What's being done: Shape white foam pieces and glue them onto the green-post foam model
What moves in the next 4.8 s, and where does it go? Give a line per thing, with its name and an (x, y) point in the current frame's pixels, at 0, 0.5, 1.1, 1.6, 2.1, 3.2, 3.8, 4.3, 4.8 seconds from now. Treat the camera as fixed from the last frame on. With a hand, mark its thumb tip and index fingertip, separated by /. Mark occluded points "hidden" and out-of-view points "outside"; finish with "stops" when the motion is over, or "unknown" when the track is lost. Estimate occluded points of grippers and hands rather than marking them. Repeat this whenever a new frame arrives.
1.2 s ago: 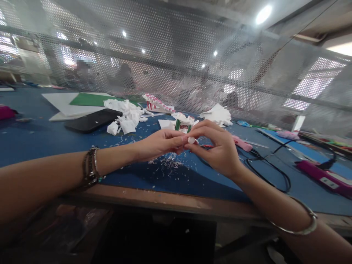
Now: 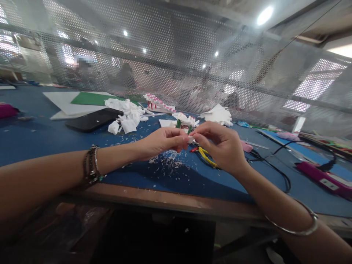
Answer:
small white foam piece: (190, 139) (190, 139) (189, 139) (189, 135) (188, 133) (181, 127) stops
pink hot glue gun: (241, 144) (241, 144) (241, 144) (241, 144) (237, 141) (219, 109) (220, 108) (220, 108) (237, 118)
left hand: (192, 141)/(185, 148) (192, 140)/(190, 139) (191, 140)/(189, 139) (190, 136)/(187, 135) (187, 136)/(184, 133) (179, 126)/(183, 129) (179, 126)/(182, 128) (180, 126)/(182, 128) (182, 127)/(185, 129)
right hand: (194, 137)/(191, 140) (194, 136)/(193, 140) (194, 136)/(194, 138) (223, 121)/(221, 125) (233, 141)/(244, 149) (217, 126)/(226, 119) (219, 125)/(225, 115) (220, 125)/(225, 115) (233, 124)/(243, 131)

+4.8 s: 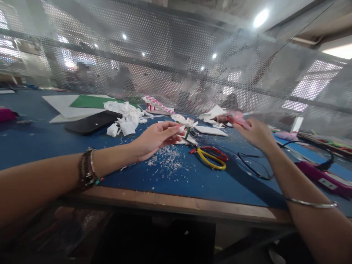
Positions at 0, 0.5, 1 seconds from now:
small white foam piece: (181, 128) (184, 132) (188, 136)
pink hot glue gun: (235, 119) (239, 127) (248, 144)
left hand: (180, 129)/(183, 130) (184, 132)/(184, 132) (189, 135)/(189, 136)
right hand: (231, 125)/(241, 131) (214, 128)/(214, 120) (190, 139)/(184, 134)

